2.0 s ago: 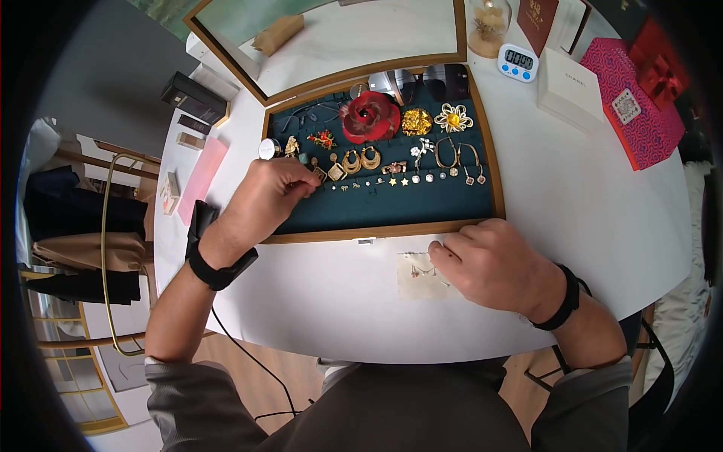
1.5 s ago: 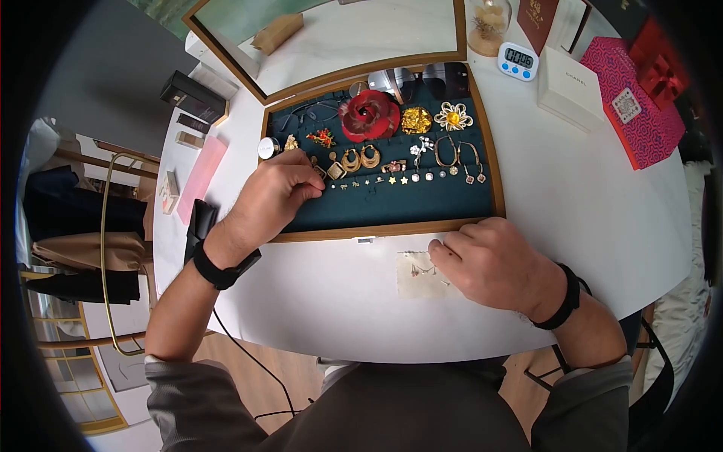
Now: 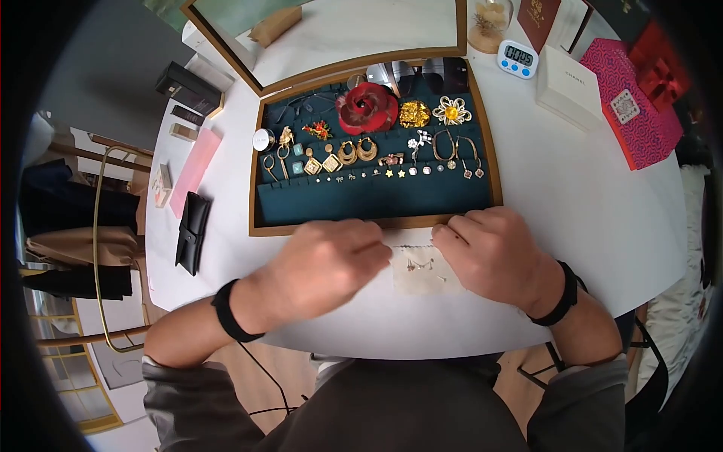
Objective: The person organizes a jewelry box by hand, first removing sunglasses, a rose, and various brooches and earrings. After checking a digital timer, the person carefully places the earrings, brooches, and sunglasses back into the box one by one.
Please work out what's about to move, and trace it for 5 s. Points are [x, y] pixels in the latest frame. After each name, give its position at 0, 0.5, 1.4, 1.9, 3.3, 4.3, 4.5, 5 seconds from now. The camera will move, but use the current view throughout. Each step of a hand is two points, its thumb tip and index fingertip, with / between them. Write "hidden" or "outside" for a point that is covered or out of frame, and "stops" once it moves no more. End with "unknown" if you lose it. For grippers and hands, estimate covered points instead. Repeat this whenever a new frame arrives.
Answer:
pink heart stud earring: [410, 267] [379, 247] [315, 205] [307, 183] stops
left hand: [374, 260]/[375, 254] [404, 280]/[402, 272] [304, 208]/[311, 199] [294, 185]/[302, 182] [290, 174]/[290, 175] [407, 271]/[415, 262] stops

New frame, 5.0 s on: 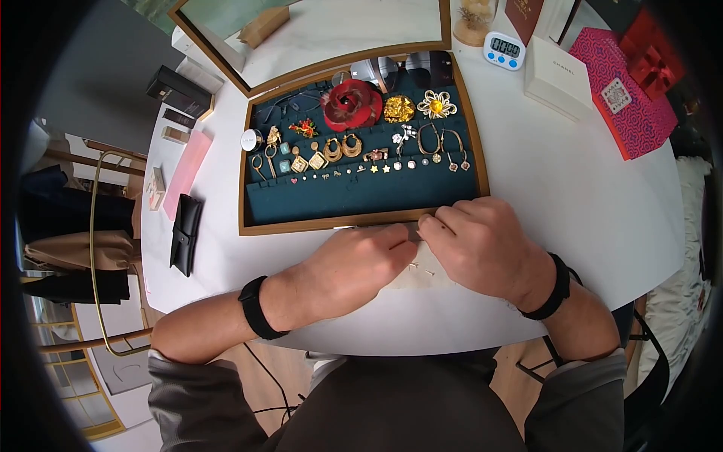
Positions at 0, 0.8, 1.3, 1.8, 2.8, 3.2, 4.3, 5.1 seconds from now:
small silver stud earring: hidden hidden hidden hidden hidden hidden [264, 176] [281, 178]
left hand: [389, 265]/[403, 256] [391, 271]/[395, 264] [392, 276]/[397, 273] [394, 279]/[396, 274] [395, 278]/[396, 274] [396, 277]/[396, 272] [259, 181]/[263, 176] [274, 184]/[280, 180]
right hand: [436, 239]/[434, 227] [462, 193]/[463, 182] [525, 59]/[519, 33] [521, 63]/[511, 40] [508, 54]/[508, 33] [461, 121]/[475, 127] [397, 168]/[404, 158] [399, 168]/[407, 158]

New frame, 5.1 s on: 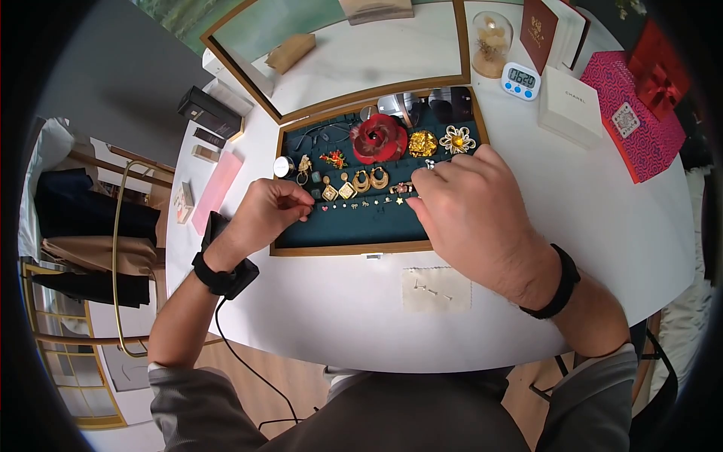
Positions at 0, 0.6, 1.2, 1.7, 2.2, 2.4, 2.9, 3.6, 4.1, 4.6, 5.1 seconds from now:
left hand: [305, 210]/[311, 206] [307, 212]/[309, 209] [310, 215]/[305, 207] [307, 206]/[298, 203] [380, 298]/[382, 289] [407, 299]/[412, 287] [403, 289]/[412, 281] [403, 291]/[413, 284] [402, 299]/[407, 297] [337, 280]/[344, 276] [346, 296]/[345, 292]
right hand: [423, 203]/[429, 195] [421, 202]/[429, 192] [420, 205]/[427, 196] [419, 208]/[425, 197] [420, 206]/[431, 200] [420, 208]/[429, 202] [419, 210]/[428, 204] [418, 213]/[426, 205] [413, 229]/[422, 223] [418, 221]/[425, 216] [434, 291]/[426, 290]

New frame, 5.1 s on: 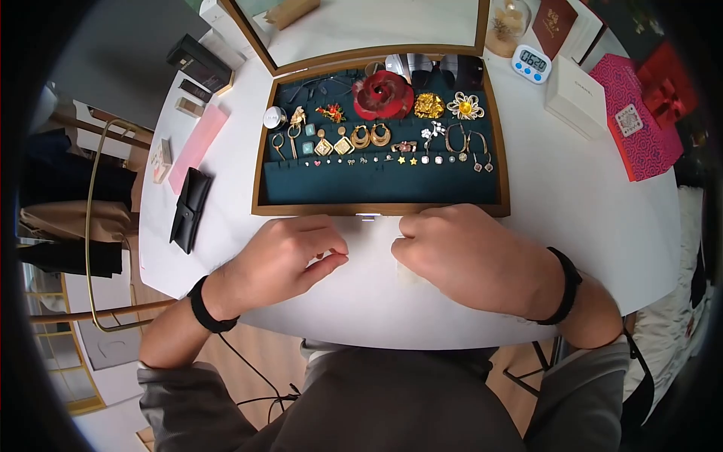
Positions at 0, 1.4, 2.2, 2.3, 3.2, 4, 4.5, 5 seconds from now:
tiny crystal stud earring: hidden hidden hidden hidden hidden [426, 221] [375, 177] [382, 158]
left hand: [338, 261]/[337, 256] [337, 270]/[336, 263] [336, 264]/[337, 259] [335, 262]/[337, 257] [388, 275]/[384, 269] [401, 248]/[403, 236] [370, 197]/[367, 171] [372, 173]/[375, 148]
right hand: [437, 259]/[428, 258] [446, 250]/[442, 254] [446, 247]/[443, 250] [446, 247]/[444, 250] [455, 270]/[457, 270] [441, 217]/[448, 218] [381, 187]/[388, 191] [387, 156]/[388, 169]

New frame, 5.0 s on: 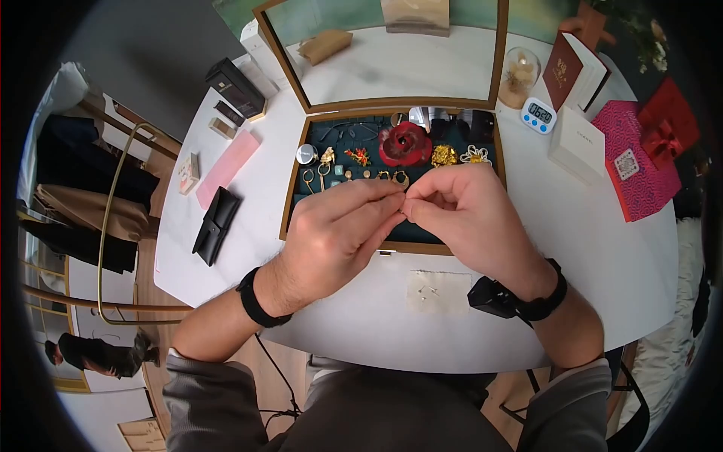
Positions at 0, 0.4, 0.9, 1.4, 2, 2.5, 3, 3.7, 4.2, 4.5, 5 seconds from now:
tiny crystal stud earring: [403, 207] [394, 208] [318, 193] [329, 195] [328, 198] [324, 199] [326, 201] [333, 200] stops
left hand: [394, 217]/[399, 198] [378, 221]/[384, 211] [305, 198]/[304, 196] [320, 201]/[314, 199] [319, 199]/[315, 196] [313, 201]/[318, 197] [315, 205]/[322, 200] [327, 203]/[327, 199] [320, 201]/[327, 197] [322, 203]/[327, 199] [328, 203]/[329, 199]
right hand: [408, 206]/[408, 215] [401, 210]/[401, 221] [419, 191]/[424, 198] [412, 199]/[416, 206] [410, 204]/[415, 208] [413, 202]/[420, 207] [412, 206]/[419, 207] stops

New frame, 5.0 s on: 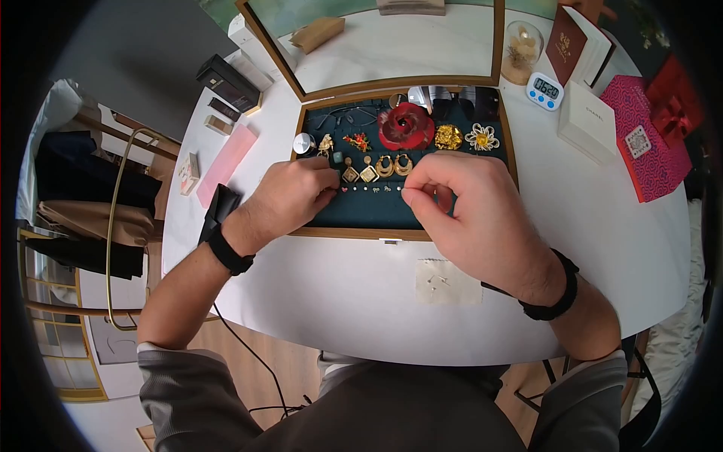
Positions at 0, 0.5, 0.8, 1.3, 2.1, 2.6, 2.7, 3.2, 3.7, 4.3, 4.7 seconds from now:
left hand: [327, 193]/[329, 189] [328, 195]/[326, 190] [320, 189]/[320, 184] [323, 195]/[325, 189] [326, 196]/[325, 190] [329, 197]/[328, 191] [327, 196]/[328, 190] [327, 196]/[325, 191] [328, 187]/[328, 182] [346, 267]/[356, 260] [386, 304]/[406, 285]
right hand: [415, 194]/[424, 197] [414, 196]/[425, 201] [415, 195]/[424, 201] [414, 197]/[423, 203] [412, 198]/[423, 203] [412, 200]/[423, 204] [412, 200]/[423, 204] [412, 201]/[419, 206] [413, 201]/[421, 206] [449, 230]/[452, 230] [445, 285]/[448, 279]

